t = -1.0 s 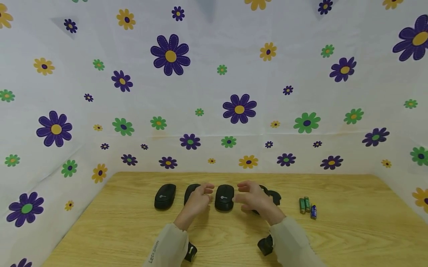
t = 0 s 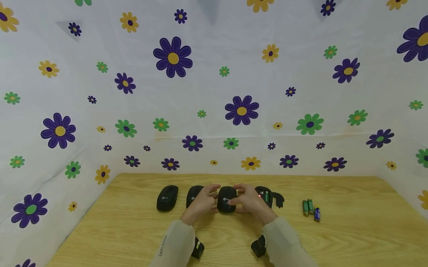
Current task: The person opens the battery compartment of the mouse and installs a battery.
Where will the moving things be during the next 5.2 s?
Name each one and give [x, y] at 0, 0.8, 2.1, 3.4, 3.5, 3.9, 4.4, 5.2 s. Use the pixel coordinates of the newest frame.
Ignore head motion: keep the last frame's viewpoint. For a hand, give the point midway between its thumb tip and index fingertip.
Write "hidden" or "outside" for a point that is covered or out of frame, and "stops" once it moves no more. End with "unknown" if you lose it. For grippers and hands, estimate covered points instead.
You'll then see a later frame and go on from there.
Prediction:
black wireless mouse: [227, 199] [226, 197] [229, 199] [232, 204] [233, 205] [236, 212] [240, 220] [242, 229]
left hand: [219, 192] [221, 196] [225, 198] [229, 199] [229, 199] [233, 203] [236, 210] [238, 218]
right hand: [232, 193] [231, 195] [235, 199] [238, 199] [239, 200] [241, 203] [243, 205] [245, 213]

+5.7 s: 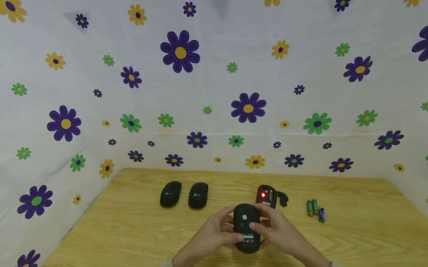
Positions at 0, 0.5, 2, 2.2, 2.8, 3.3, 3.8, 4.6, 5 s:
black wireless mouse: [247, 228] [246, 230] [245, 228] [244, 228] [242, 225] [237, 221] [232, 216] [217, 207] [217, 207]
black battery cover: hidden hidden [245, 200] [245, 197] [248, 187] [242, 188] [233, 191] [243, 195] [243, 195]
left hand: [243, 217] [243, 217] [240, 216] [240, 215] [238, 213] [233, 210] [228, 206] [213, 198] [212, 197]
right hand: [248, 213] [247, 215] [248, 204] [250, 201] [252, 191] [246, 190] [239, 193] [243, 197] [244, 199]

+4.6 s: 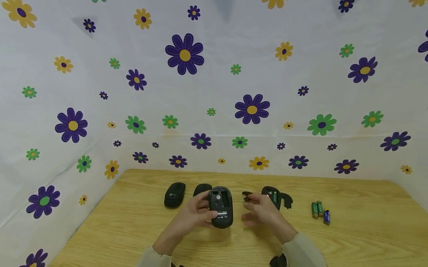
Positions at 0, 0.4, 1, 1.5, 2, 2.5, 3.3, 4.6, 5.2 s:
black wireless mouse: [221, 208] [221, 208] [223, 210] [226, 211] [228, 212] [231, 215] stops
left hand: [217, 199] [216, 198] [219, 200] [221, 201] [224, 202] [226, 204] stops
right hand: [247, 198] [248, 200] [264, 198] [282, 195] [305, 195] [321, 198] unknown

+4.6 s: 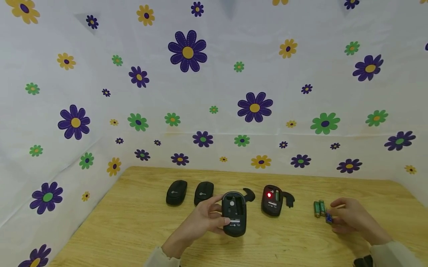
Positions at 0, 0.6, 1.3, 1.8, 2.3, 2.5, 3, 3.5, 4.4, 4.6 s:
black wireless mouse: [234, 214] [234, 215] [241, 218] [242, 216] [245, 219] [246, 219] [250, 218] [254, 220] [261, 226] [263, 229]
blue and yellow battery: [328, 217] [330, 216] [329, 212] [317, 207] [303, 204] [298, 204] [288, 205] [281, 202] [276, 208] [275, 211]
left hand: [229, 204] [229, 204] [235, 207] [238, 205] [240, 207] [241, 207] [244, 207] [247, 208] [254, 213] [256, 216]
right hand: [326, 208] [326, 210] [324, 205] [314, 198] [298, 196] [293, 196] [284, 196] [277, 195] [274, 200] [272, 201]

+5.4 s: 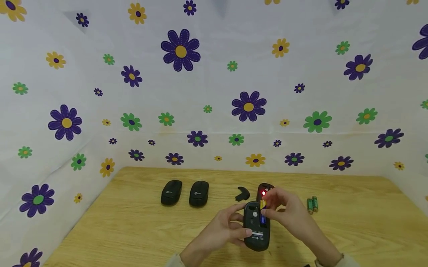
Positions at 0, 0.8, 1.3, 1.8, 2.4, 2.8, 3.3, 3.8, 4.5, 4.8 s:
black wireless mouse: [257, 226] [253, 222] [253, 222] [253, 223] [252, 223] [252, 224] [250, 222] [239, 213] [226, 206] [224, 203]
blue and yellow battery: [263, 212] [259, 213] [259, 214] [259, 217] [258, 215] [257, 216] [256, 213] [244, 205] [230, 198] [229, 197]
left hand: [249, 213] [247, 209] [246, 210] [247, 210] [247, 211] [247, 211] [244, 209] [233, 204] [224, 204] [220, 202]
right hand: [262, 204] [255, 200] [253, 202] [253, 205] [254, 208] [254, 211] [253, 209] [247, 207] [235, 205] [234, 202]

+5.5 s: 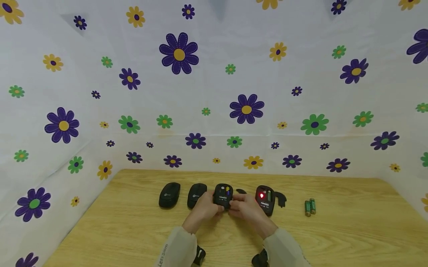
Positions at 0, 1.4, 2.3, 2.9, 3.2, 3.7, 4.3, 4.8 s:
black wireless mouse: [196, 194] [196, 194] [196, 194] [195, 198] [193, 199] [194, 199] [202, 201] [214, 204]
left hand: [222, 199] [191, 191] [188, 191] [192, 193] [190, 196] [191, 195] [200, 196] [211, 199]
right hand: [231, 197] [213, 195] [201, 194] [197, 194] [196, 195] [201, 195] [209, 196] [221, 198]

